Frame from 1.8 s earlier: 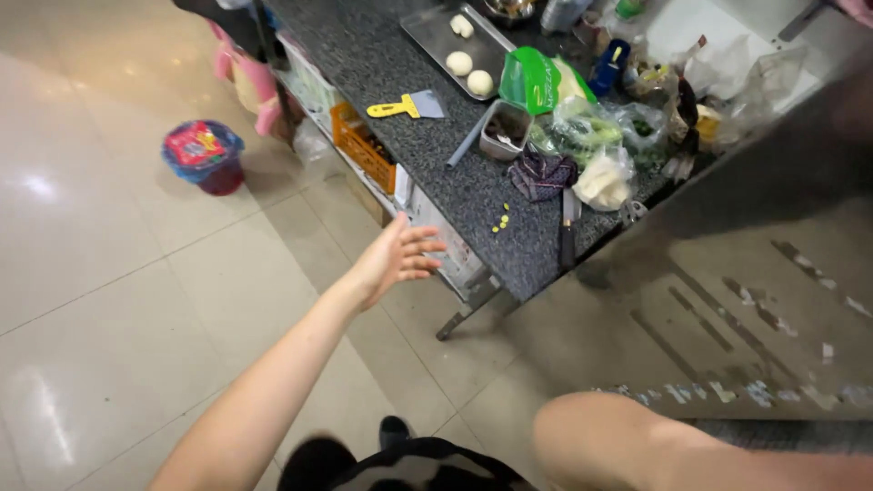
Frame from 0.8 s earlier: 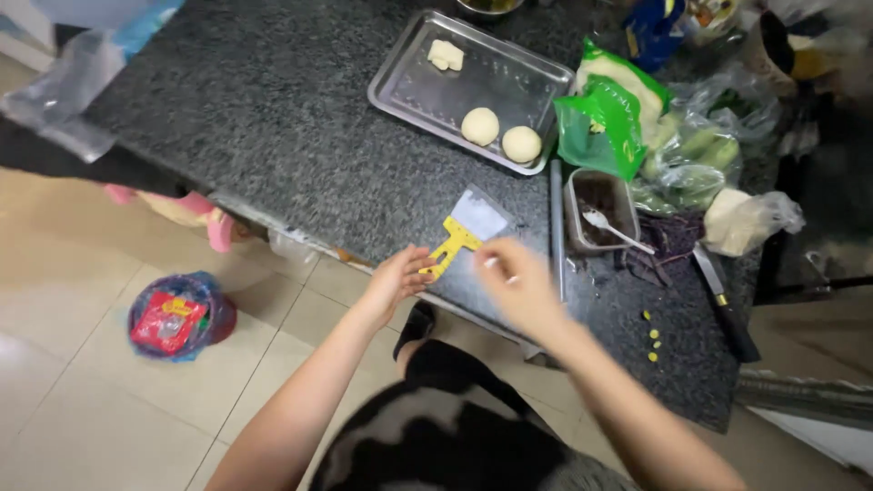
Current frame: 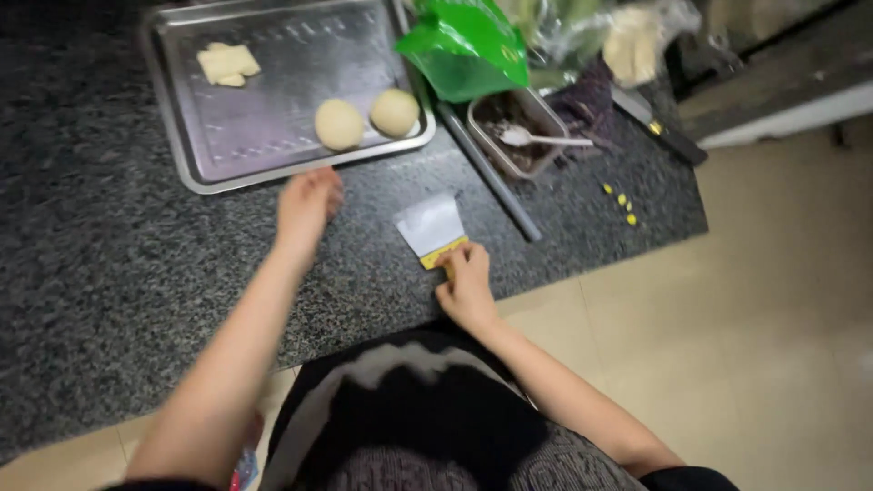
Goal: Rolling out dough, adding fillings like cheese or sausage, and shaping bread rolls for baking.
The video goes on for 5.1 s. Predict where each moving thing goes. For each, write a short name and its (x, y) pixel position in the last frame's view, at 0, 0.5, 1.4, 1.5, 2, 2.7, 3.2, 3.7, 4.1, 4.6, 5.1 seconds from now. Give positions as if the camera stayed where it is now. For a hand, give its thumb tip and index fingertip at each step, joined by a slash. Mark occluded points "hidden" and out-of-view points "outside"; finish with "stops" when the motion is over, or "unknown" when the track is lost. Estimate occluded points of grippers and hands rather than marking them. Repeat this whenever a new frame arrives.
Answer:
yellow-handled dough scraper: (442, 251) (470, 241) (415, 263) stops
white dough ball: (340, 124) (338, 145) (266, 280) (262, 282) (262, 265) (297, 253) (300, 255) (282, 284) (284, 286) (302, 285) (302, 290)
grey rolling pin: (490, 173) (490, 173) (490, 173) (490, 173) (490, 173) (488, 169) (492, 182) (443, 220) (466, 206) (468, 194) (463, 219)
metal baking tray: (286, 85) (286, 85) (286, 85) (275, 88) (260, 132) stops
left hand: (328, 183)/(336, 175) (366, 159)/(346, 113) (295, 295)/(270, 264) (301, 290)/(274, 268) (297, 255)/(267, 240) (328, 247)/(302, 234) (326, 251)/(299, 242) (353, 275)/(335, 233) (355, 276)/(331, 228) (333, 279)/(309, 235) (340, 286)/(326, 241)
right hand: (449, 285)/(444, 260) (489, 261)/(491, 252) (302, 167)/(302, 169) (293, 153)/(290, 162) (313, 149)/(309, 152) (504, 229)/(513, 212) (479, 250)/(490, 232) (421, 293)/(431, 277) (431, 289)/(442, 275) (427, 279)/(430, 264) (428, 295)/(431, 277)

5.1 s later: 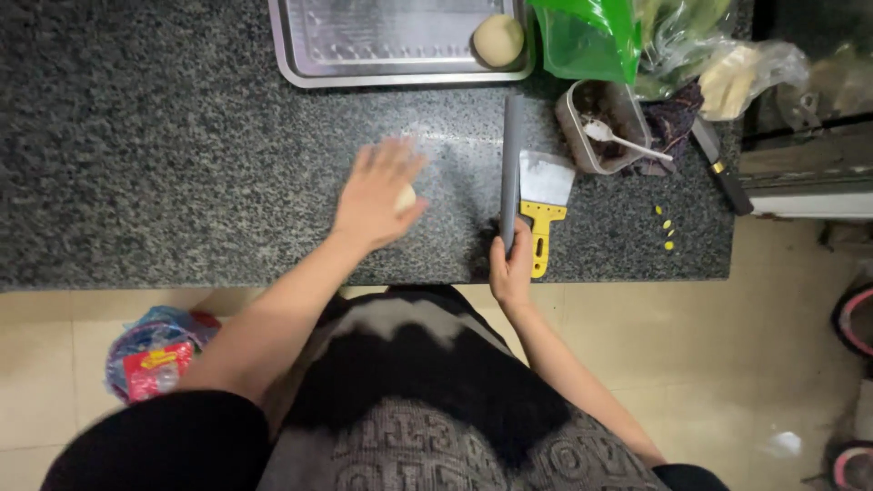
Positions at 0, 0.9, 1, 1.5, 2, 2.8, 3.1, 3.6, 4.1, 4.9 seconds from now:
grey rolling pin: (510, 175) (480, 141) (472, 142) (475, 146) (472, 142) (385, 176) (387, 173) (390, 166) (391, 156) (392, 152)
left hand: (429, 205)/(426, 155) (398, 194)/(390, 149) (406, 208)/(409, 166) (425, 220)/(424, 173) (420, 224)/(405, 172) (354, 146)/(309, 93) (354, 142)/(309, 89) (354, 145)/(313, 87) (348, 146)/(325, 86) (370, 129)/(325, 74)
right hand: (500, 237)/(507, 220) (479, 210)/(491, 196) (475, 210)/(486, 196) (474, 214)/(487, 200) (475, 212)/(489, 197) (427, 192)/(421, 169) (420, 172)/(420, 158) (437, 151)/(444, 113) (436, 153)/(443, 102) (434, 140)/(454, 92)

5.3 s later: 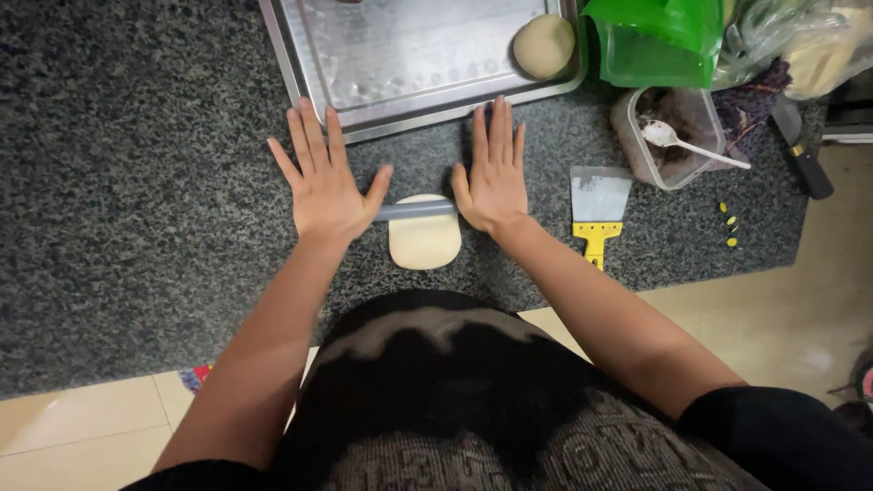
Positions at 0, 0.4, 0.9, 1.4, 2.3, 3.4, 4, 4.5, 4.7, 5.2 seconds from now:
grey rolling pin: (412, 210) (410, 211) (407, 201) (408, 205) (402, 199) (405, 225) (406, 257) (408, 262) stops
left hand: (388, 167)/(323, 109) (387, 161)/(318, 103) (385, 146)/(320, 83) (370, 149)/(321, 94) (376, 146)/(313, 85) (362, 201)/(309, 152) (366, 245)/(350, 231) (367, 248)/(331, 197) (366, 240)/(317, 191) (357, 222)/(307, 178)
right hand: (458, 167)/(485, 107) (451, 158)/(491, 101) (441, 143)/(485, 86) (444, 154)/(479, 103) (443, 154)/(484, 104) (453, 208)/(467, 175) (452, 266)/(453, 248) (448, 245)/(455, 225) (460, 235)/(471, 193) (470, 210)/(486, 181)

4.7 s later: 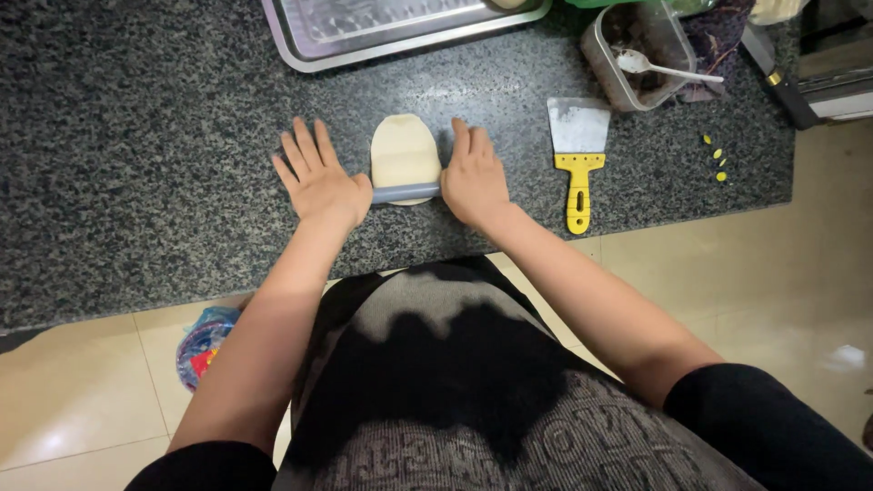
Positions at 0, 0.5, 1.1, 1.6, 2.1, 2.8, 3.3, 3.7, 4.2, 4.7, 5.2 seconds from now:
grey rolling pin: (401, 194) (401, 193) (405, 197) (405, 220) (405, 241) (402, 206) (396, 200) (395, 221) (372, 207) (407, 82) (424, 74)
left hand: (360, 173)/(311, 122) (351, 151)/(301, 104) (364, 172)/(327, 110) (362, 208)/(321, 161) (360, 234)/(326, 194) (357, 183)/(314, 137) (357, 183)/(321, 129) (352, 225)/(323, 177) (350, 185)/(347, 144) (412, 26)/(446, 3) (434, 23)/(484, 6)
right hand: (452, 166)/(461, 121) (461, 136)/(475, 105) (451, 161)/(461, 115) (450, 205)/(468, 159) (450, 235)/(462, 194) (445, 185)/(464, 140) (433, 172)/(463, 127) (433, 222)/(462, 180) (414, 242)/(426, 230) (413, 131)/(430, 130) (417, 120)/(441, 117)

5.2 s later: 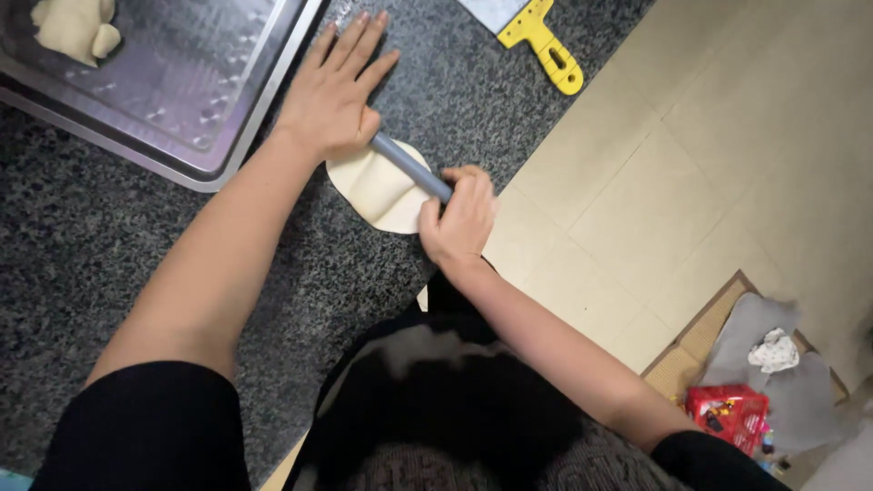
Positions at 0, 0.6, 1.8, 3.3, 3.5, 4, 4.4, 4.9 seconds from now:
grey rolling pin: (405, 162) (398, 180) (393, 156) (401, 159) (378, 124) (315, 116) (326, 275) (300, 290)
left hand: (371, 113)/(392, 53) (374, 130)/(392, 44) (380, 91)/(398, 8) (375, 71)/outside (292, 76)/(230, 15) (226, 374)/(158, 408) (312, 363)/(274, 415) (325, 312)/(307, 348)
right hand: (434, 202)/(449, 181) (436, 192)/(460, 145) (439, 138)/(492, 101) (457, 123)/(499, 90) (441, 149)/(457, 109) (424, 140)/(400, 107) (296, 201)/(276, 225) (273, 258)/(268, 283)

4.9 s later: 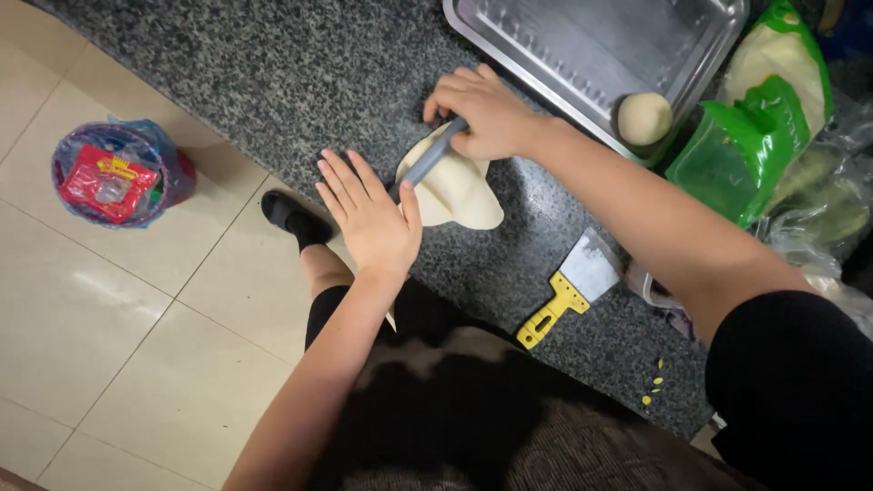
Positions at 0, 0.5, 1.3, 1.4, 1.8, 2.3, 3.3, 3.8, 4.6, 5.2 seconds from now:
grey rolling pin: (426, 160) (429, 158) (440, 143) (440, 142) (434, 154) (421, 157) (432, 165) (429, 161) (565, 206) (633, 265)
left hand: (405, 183)/(349, 154) (410, 173)/(352, 139) (422, 153)/(345, 114) (420, 152)/(342, 111) (420, 159)/(351, 97) (392, 130)/(351, 81) (426, 193)/(399, 181) (404, 162)/(349, 116) (520, 207)/(556, 183) (699, 239)/(731, 230)
right hand: (457, 138)/(435, 130) (433, 101)/(409, 52) (417, 74)/(407, 1) (414, 73)/outside (405, 70)/outside (426, 35)/(428, 7) (453, 132)/(456, 107) (436, 89)/(421, 35) (576, 261)/(592, 244) (686, 265)/(694, 252)

